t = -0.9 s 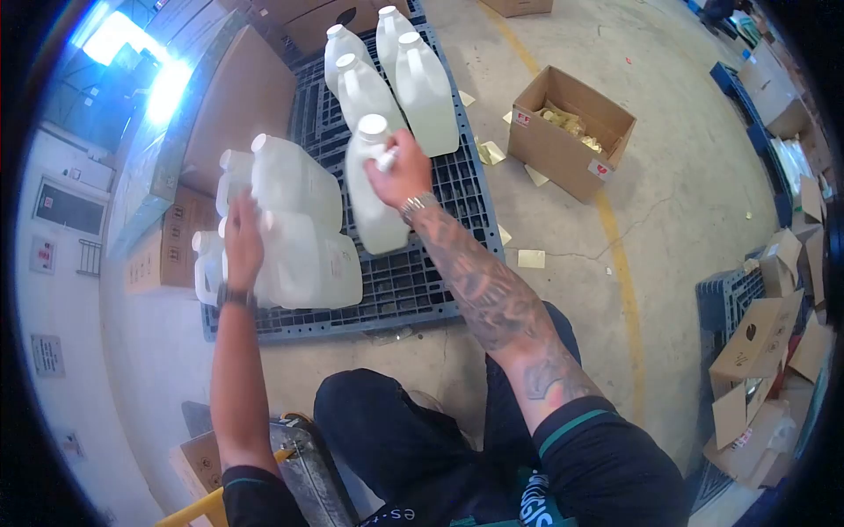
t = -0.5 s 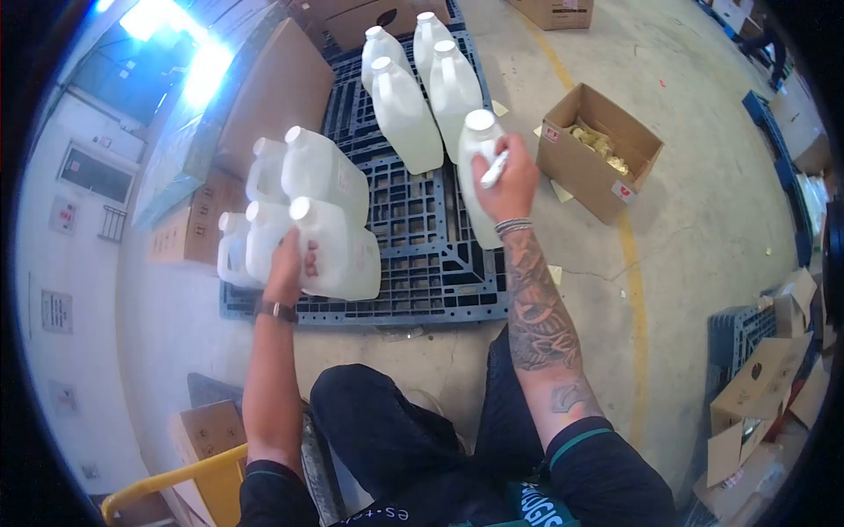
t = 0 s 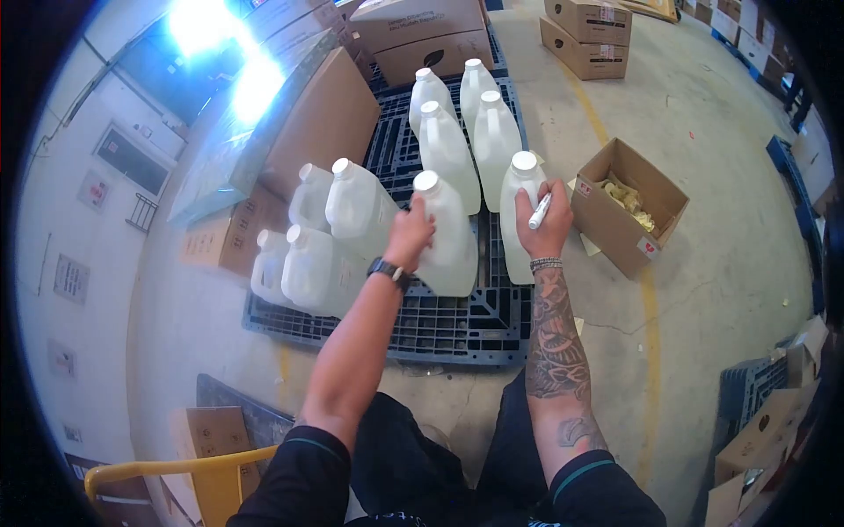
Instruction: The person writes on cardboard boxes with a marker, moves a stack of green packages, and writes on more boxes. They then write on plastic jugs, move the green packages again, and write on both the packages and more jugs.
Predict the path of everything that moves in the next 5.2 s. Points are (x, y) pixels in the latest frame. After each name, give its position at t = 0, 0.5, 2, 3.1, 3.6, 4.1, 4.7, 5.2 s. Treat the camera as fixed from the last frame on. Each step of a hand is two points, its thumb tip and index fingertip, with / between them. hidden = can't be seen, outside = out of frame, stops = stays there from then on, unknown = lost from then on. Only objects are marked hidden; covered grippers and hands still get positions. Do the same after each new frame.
white marker pen: (539, 211) (506, 220) (416, 235) (415, 234) (417, 235) (418, 238) (510, 171) (524, 171)
translucent plastic jug with white cap: (444, 237) (463, 213) stops
translucent plastic jug with white cap: (361, 211) (361, 211) (374, 205) (376, 203) (377, 202) (376, 202) (345, 194) (367, 206)
left hand: (419, 193)/(432, 222) (376, 161)/(379, 171) (364, 163)/(361, 162) (364, 162)/(360, 163) (363, 162)/(360, 162) (361, 160)/(358, 161) (331, 200)/(326, 190) (364, 237)/(367, 240)
right hand: (523, 190)/(542, 196) (503, 223)/(508, 211) (411, 227)/(405, 227) (413, 227)/(405, 229) (414, 229)/(408, 231) (415, 231)/(409, 233) (490, 159)/(502, 131) (507, 161)/(517, 139)

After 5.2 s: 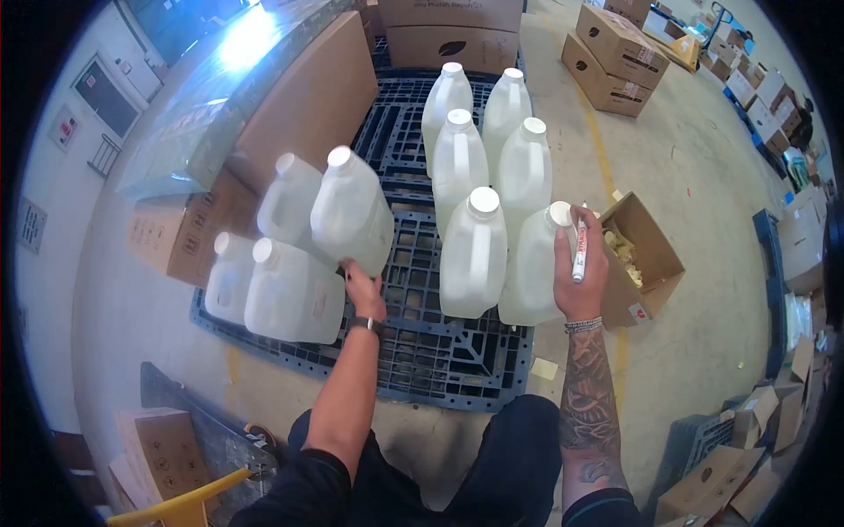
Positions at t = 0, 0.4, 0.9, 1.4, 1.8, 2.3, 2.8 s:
white marker pen: (579, 252) (582, 253) (511, 353) (393, 355) (388, 340) stops
translucent plastic jug with white cap: (352, 215) (392, 150) stops
translucent plastic jug with white cap: (294, 294) (294, 294) (302, 296) (315, 333) stops
left hand: (347, 257)/(346, 255) (368, 197)/(368, 195) (271, 288)/(276, 301) (271, 334)/(286, 339) (269, 336)/(288, 337) (267, 335)/(283, 334) (266, 336)/(281, 333)
right hand: (563, 234)/(580, 209) (563, 236)/(581, 214) (509, 338)/(509, 307) (385, 346)/(376, 342) (374, 333)/(366, 334) stops

